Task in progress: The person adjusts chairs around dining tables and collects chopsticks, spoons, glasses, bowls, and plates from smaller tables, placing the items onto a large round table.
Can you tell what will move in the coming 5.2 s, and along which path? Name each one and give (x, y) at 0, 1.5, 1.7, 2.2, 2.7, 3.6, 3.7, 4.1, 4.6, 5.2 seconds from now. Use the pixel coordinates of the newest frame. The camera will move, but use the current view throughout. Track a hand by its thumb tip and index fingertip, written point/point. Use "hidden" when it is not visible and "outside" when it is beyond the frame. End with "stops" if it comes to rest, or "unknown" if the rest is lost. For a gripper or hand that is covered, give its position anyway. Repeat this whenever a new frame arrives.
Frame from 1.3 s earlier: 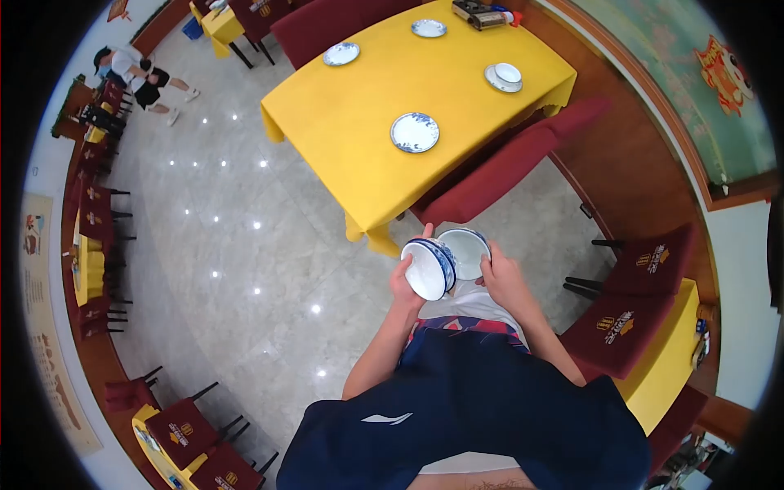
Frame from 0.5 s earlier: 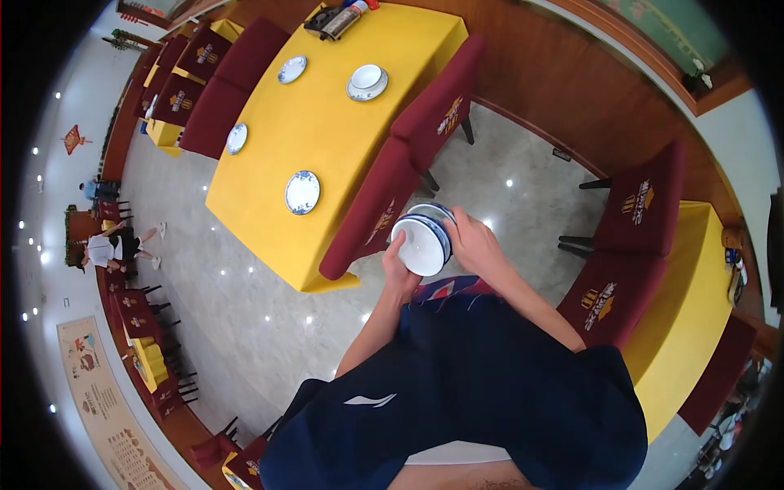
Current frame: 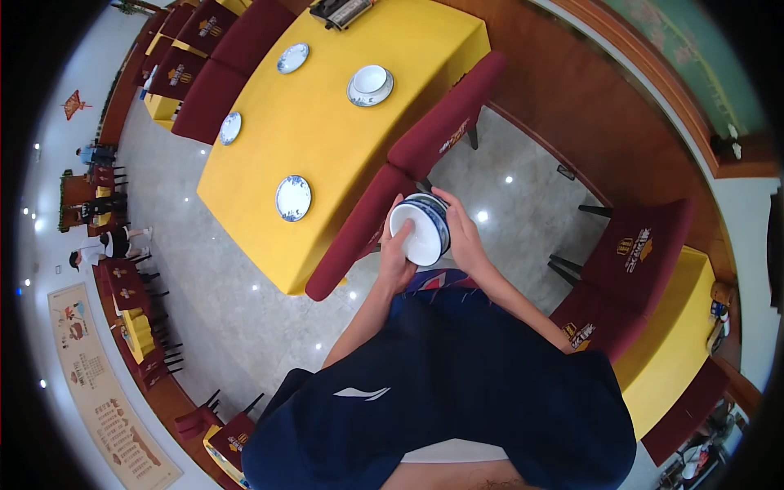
stack of blue-and-white bowls: (418, 232) (387, 69) (392, 76) (405, 122) (395, 201) (352, 410) (339, 419) (288, 443) (268, 450) (242, 461)
blue-and-white bowl: (370, 80) (370, 80) (370, 80) (368, 80) (354, 93) (350, 409) (338, 419) hidden hidden hidden
left hand: (412, 221)/(401, 198) (354, 89)/(359, 72) (365, 100)/(367, 86) (379, 146)/(371, 121) (374, 241)/(364, 207) (370, 425)/(354, 404) (358, 432)/(343, 413) (304, 455)/(296, 437) (277, 460)/(271, 447) (247, 469)/(243, 459)
right hand: (449, 206)/(436, 192) (384, 48)/(372, 54) (386, 50)/(377, 59) (374, 73)/(389, 75) (367, 83)/(381, 86) (336, 411)/(341, 398) (324, 422)/(326, 408) (274, 450)/(269, 447) (258, 453)/(259, 452) (231, 459)/(236, 460)

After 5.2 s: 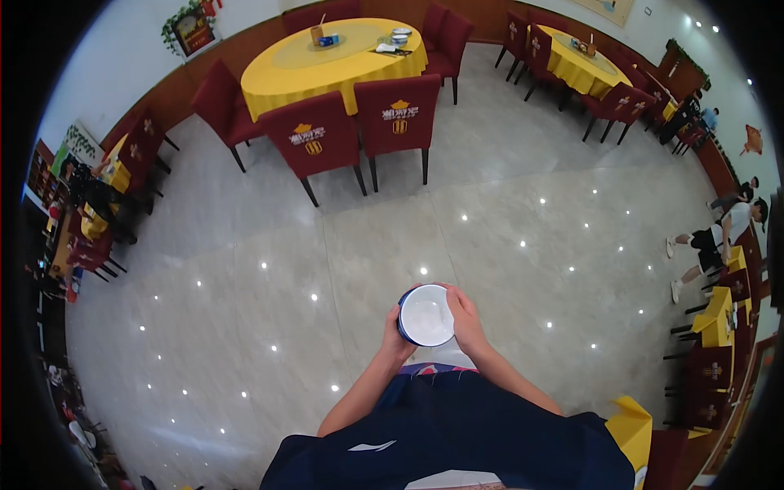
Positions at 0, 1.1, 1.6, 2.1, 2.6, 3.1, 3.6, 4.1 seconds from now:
stack of blue-and-white bowls: (426, 315) (501, 68) (475, 34) (466, 21) (459, 15) (431, 13) (414, 25) (403, 24)
left hand: (395, 302)/(420, 290) (484, 79)/(495, 87) (465, 42)/(470, 49) (453, 33)/(459, 38) (449, 25)/(452, 28) (428, 22)/(426, 27) (416, 35)/(413, 42) (406, 34)/(405, 38)
right hand: (450, 289)/(435, 287) (505, 87)/(504, 90) (480, 52)/(480, 57) (468, 33)/(467, 38) (461, 28)/(460, 33) (435, 24)/(435, 28) (418, 34)/(417, 37) (406, 35)/(403, 37)

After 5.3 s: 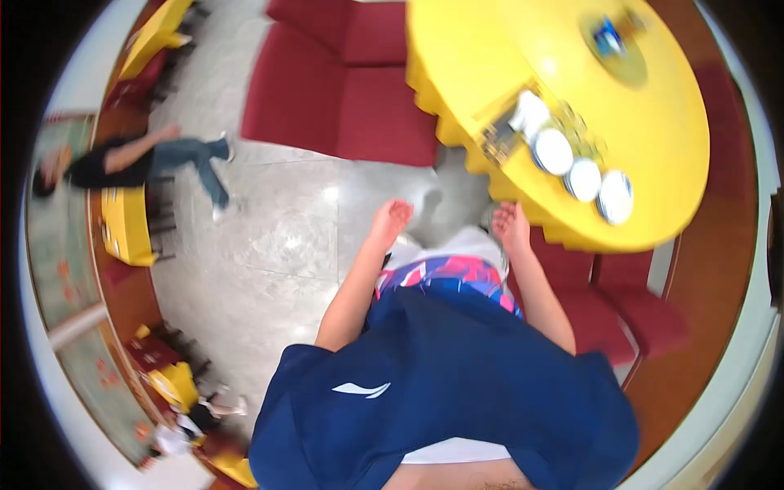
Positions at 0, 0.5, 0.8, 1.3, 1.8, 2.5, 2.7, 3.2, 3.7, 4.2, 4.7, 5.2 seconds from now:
left hand: (392, 199)/(405, 201) (258, 285)/(261, 280) (236, 301)/(235, 296) (195, 328)/(194, 322) (176, 338)/(173, 333) (145, 329)/(145, 325) (134, 333)/(136, 329) (142, 341)/(142, 338) (126, 322)/(125, 323) (105, 282)/(105, 282) (108, 243)/(111, 244) (110, 237)/(112, 239)
right hand: (519, 203)/(502, 204) (295, 219)/(299, 226) (245, 238)/(250, 244) (174, 254)/(178, 257) (154, 299)/(158, 301) (142, 290)/(143, 292) (124, 291)/(125, 292) (122, 295)/(125, 296) (113, 287)/(109, 278) (111, 280)/(107, 272) stops

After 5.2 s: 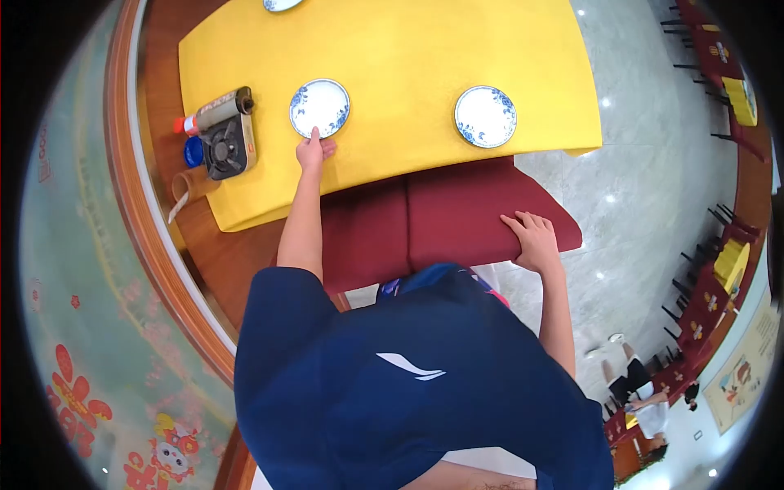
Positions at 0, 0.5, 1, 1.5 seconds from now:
blue floral plate: (320, 109) (393, 114) (527, 184) (526, 158)
left hand: (317, 129)/(324, 140) (369, 129)/(370, 127) (505, 178)/(501, 178) (509, 174)/(508, 173)
right hand: (518, 250)/(506, 217) (510, 254)/(498, 211) (546, 183)/(540, 183) (543, 170)/(539, 162)

